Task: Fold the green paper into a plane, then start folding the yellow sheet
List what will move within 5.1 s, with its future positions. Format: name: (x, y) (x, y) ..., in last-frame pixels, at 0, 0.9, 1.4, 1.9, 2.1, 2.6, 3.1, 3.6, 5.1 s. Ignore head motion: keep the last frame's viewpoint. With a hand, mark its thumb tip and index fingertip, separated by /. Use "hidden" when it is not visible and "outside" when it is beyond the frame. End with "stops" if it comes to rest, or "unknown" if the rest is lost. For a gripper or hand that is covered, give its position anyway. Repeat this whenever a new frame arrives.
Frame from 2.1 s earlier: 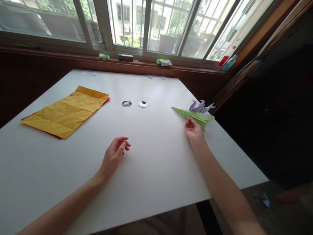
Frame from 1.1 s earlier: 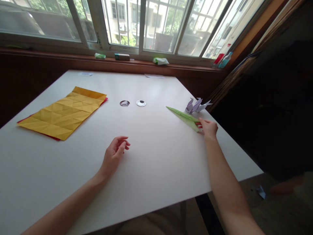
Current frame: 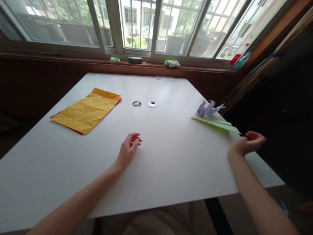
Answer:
yellow paper sheet: (88, 110) (88, 107) (84, 105) (143, 130) (150, 152) (147, 147) (146, 148) (145, 148) (153, 148)
left hand: (138, 139)/(139, 135) (99, 120)/(94, 116) (84, 116)/(86, 114) (156, 156)/(155, 151) (165, 177)/(169, 166) (157, 160)/(158, 143) (148, 150)/(155, 140) (134, 143)/(134, 132) (132, 142)/(131, 130)
right hand: (245, 135)/(246, 128) (174, 123)/(172, 117) (176, 122)/(175, 115) (172, 123)/(171, 118) (170, 125)/(170, 117) (166, 127)/(167, 117) (146, 147)/(142, 134) (145, 155)/(142, 137) (168, 131)/(168, 121)

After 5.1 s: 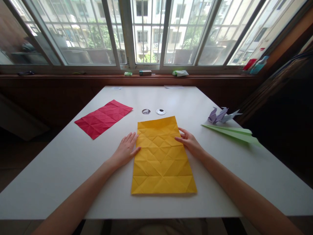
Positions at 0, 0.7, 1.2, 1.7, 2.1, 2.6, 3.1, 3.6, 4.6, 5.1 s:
yellow paper sheet: (160, 153) (159, 149) (159, 145) (161, 157) (158, 163) (170, 190) (160, 163) (156, 181) stops
left hand: (140, 147)/(139, 136) (142, 143)/(143, 144) (139, 141)/(142, 141) (140, 145)/(142, 141) (139, 146)/(141, 146) (149, 153)/(155, 149) (144, 144)/(149, 142) (149, 151)/(151, 152) (145, 146)/(147, 146) (146, 147)/(145, 147)
right hand: (176, 137)/(175, 127) (175, 140)/(172, 134) (174, 141)/(170, 139) (176, 143)/(173, 138) (180, 136)/(178, 145) (166, 167)/(157, 155) (170, 146)/(171, 135) (166, 150)/(165, 149) stops

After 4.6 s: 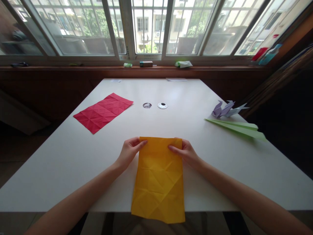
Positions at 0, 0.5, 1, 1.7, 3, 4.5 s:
yellow paper sheet: (159, 177) (159, 177) (159, 177) (159, 171) (160, 165) (157, 143)
left hand: (147, 141)/(149, 141) (148, 142)/(147, 142) (147, 142)/(146, 144) (145, 139)/(143, 140) (150, 146)/(150, 143) (149, 143)/(147, 147)
right hand: (169, 147)/(170, 147) (169, 147)/(170, 146) (169, 147)/(169, 146) (174, 138)/(169, 141) (173, 141)/(172, 139) (170, 141)/(167, 141)

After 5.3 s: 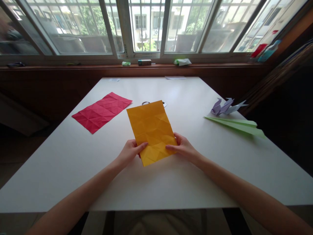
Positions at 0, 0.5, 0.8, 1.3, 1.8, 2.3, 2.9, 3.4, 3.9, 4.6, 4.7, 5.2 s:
yellow paper sheet: (152, 133) (152, 129) (152, 128) (153, 128) (153, 127) (154, 129) (158, 134) (159, 134) (156, 145) (153, 136) (156, 135) (158, 142)
left hand: (149, 143)/(148, 147) (152, 147)/(151, 152) (153, 149)/(152, 154) (151, 145)/(151, 153) (153, 146)/(152, 154) (152, 148)/(150, 156) (154, 155)/(151, 162) (153, 156)/(149, 162) (142, 136)/(143, 138) (132, 131)/(130, 130) (135, 134)/(132, 130) (140, 139)/(135, 129)
right hand: (167, 146)/(166, 137) (169, 141)/(169, 140) (170, 140)/(169, 139) (170, 140)/(168, 139) (172, 134)/(170, 138) (173, 137)/(171, 138) (174, 134)/(172, 135) (175, 133)/(173, 133) (171, 140)/(170, 140) (174, 136)/(174, 133) (177, 132)/(177, 131) (176, 133)/(178, 133)

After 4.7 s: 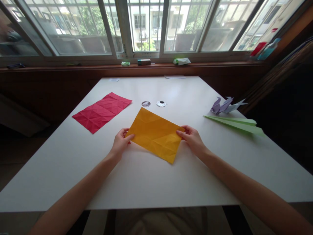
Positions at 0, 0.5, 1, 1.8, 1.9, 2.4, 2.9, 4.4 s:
yellow paper sheet: (155, 134) (158, 141) (156, 153) (157, 154) (157, 154) (156, 156) (155, 153) (152, 156)
left hand: (135, 134)/(132, 130) (139, 138)/(135, 129) (139, 140)/(137, 128) (153, 151)/(159, 146) (155, 154)/(158, 146) (155, 154)/(157, 141) (154, 156)/(154, 140) (154, 161)/(153, 141)
right hand: (176, 131)/(177, 130) (176, 132)/(177, 132) (172, 138)/(173, 137) (171, 139)/(172, 135) (171, 139)/(171, 133) (168, 147)/(163, 146) (171, 145)/(166, 138) (164, 157)/(155, 154)

